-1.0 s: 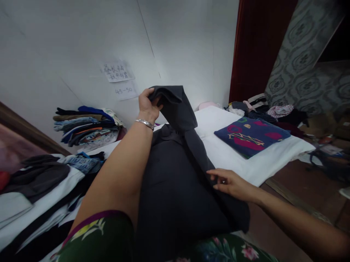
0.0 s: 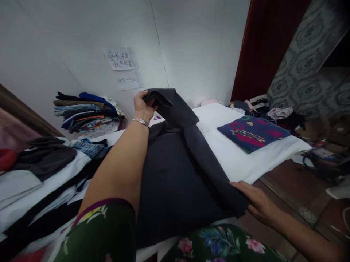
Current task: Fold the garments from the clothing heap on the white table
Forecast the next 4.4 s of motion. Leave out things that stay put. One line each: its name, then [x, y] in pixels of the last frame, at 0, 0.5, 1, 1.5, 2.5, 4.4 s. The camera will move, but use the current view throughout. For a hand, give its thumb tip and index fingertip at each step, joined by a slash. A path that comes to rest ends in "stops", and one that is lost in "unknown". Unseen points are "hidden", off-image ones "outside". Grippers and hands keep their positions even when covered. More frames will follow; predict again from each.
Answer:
dark gray long-sleeved garment: [178, 171] [175, 173] [179, 167] [175, 164] [173, 160] [174, 158]
left hand: [146, 89]/[147, 94] [140, 90]/[141, 97] [164, 161]/[164, 156] [183, 181]/[179, 186] [220, 178]/[211, 163] [219, 178]/[212, 163]
right hand: [242, 200]/[227, 185] [209, 211]/[202, 203] [203, 128]/[201, 130] [197, 123]/[196, 124] [180, 131]/[180, 127] [190, 122]/[189, 122]

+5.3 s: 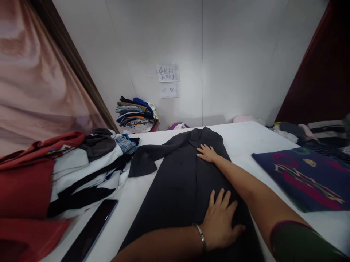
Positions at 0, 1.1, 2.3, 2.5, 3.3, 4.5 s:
dark gray long-sleeved garment: [192, 182] [192, 182] [195, 188] [193, 191] [182, 207] [198, 199]
left hand: [250, 233]/[240, 203] [223, 203]/[214, 185] [132, 159]/[132, 158] [131, 143]/[130, 145] [150, 139]/[149, 129] [173, 192]/[175, 189]
right hand: [198, 154]/[198, 148] [203, 166]/[205, 157] [202, 169]/[204, 160] [202, 169]/[204, 160] [155, 177]/[157, 146] [204, 86]/[203, 87]

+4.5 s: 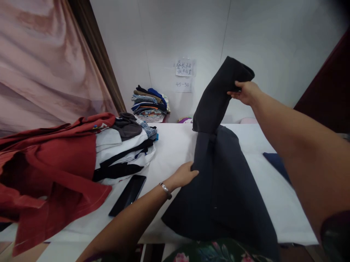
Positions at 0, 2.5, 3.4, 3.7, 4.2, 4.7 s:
dark gray long-sleeved garment: [221, 178] [226, 161] [228, 166] [228, 166] [228, 174] [208, 180]
right hand: [235, 83]/[233, 84] [205, 191]/[201, 173] [205, 189]/[202, 172] [205, 190]/[203, 173] [250, 172]/[249, 165] [238, 173]/[236, 173]

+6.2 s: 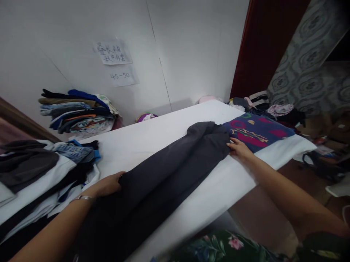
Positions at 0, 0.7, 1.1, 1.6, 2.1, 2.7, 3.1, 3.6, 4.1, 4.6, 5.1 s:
dark gray long-sleeved garment: [165, 175] [160, 180] [164, 173] [163, 173] [165, 171] [161, 170] [161, 170] [161, 170] [163, 170] [166, 167] [167, 166]
right hand: [226, 145]/[227, 139] [223, 150]/[214, 145] [225, 156]/[215, 151] [208, 140]/[200, 132] [211, 140]/[206, 140] [191, 136]/[194, 130] [193, 136]/[195, 131] [197, 140]/[199, 133] [216, 137]/[212, 133] [213, 143]/[211, 138] [208, 139]/[207, 137]

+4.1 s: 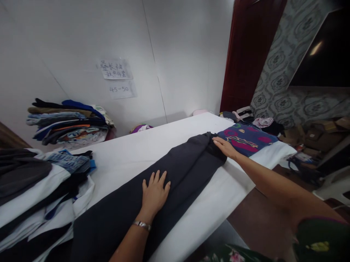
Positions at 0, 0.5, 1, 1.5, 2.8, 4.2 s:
left hand: [167, 182]/[165, 172] [167, 183]/[165, 172] [168, 183]/[166, 172] [167, 183]/[166, 173] [168, 183]/[166, 173] [107, 242]/[109, 231]
right hand: [214, 143]/[210, 140] [211, 150]/[209, 145] [207, 146]/[205, 144] [196, 141]/[194, 133] [181, 171]/[181, 159] [187, 170]/[184, 160]

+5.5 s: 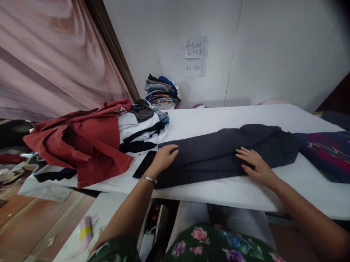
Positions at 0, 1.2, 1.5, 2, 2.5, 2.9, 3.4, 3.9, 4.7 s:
dark gray long-sleeved garment: [224, 154] [218, 153] [219, 153] [226, 153] [226, 153] [226, 153] [234, 152] [226, 153] [205, 151]
left hand: [176, 151]/[179, 147] [180, 142]/[176, 144] [178, 140]/[174, 143] [174, 143]/[175, 144] [175, 143]/[175, 142] [170, 144]/[164, 141] [172, 143]/[167, 144] [171, 148]/[161, 137] [165, 144]/[160, 132]
right hand: [244, 164]/[234, 156] [221, 130]/[222, 129] [225, 131]/[227, 134] [217, 137]/[217, 133] [220, 140]/[218, 137] [218, 147]/[217, 142] [219, 147]/[217, 142] [215, 149]/[213, 141] [240, 137]/[232, 132]

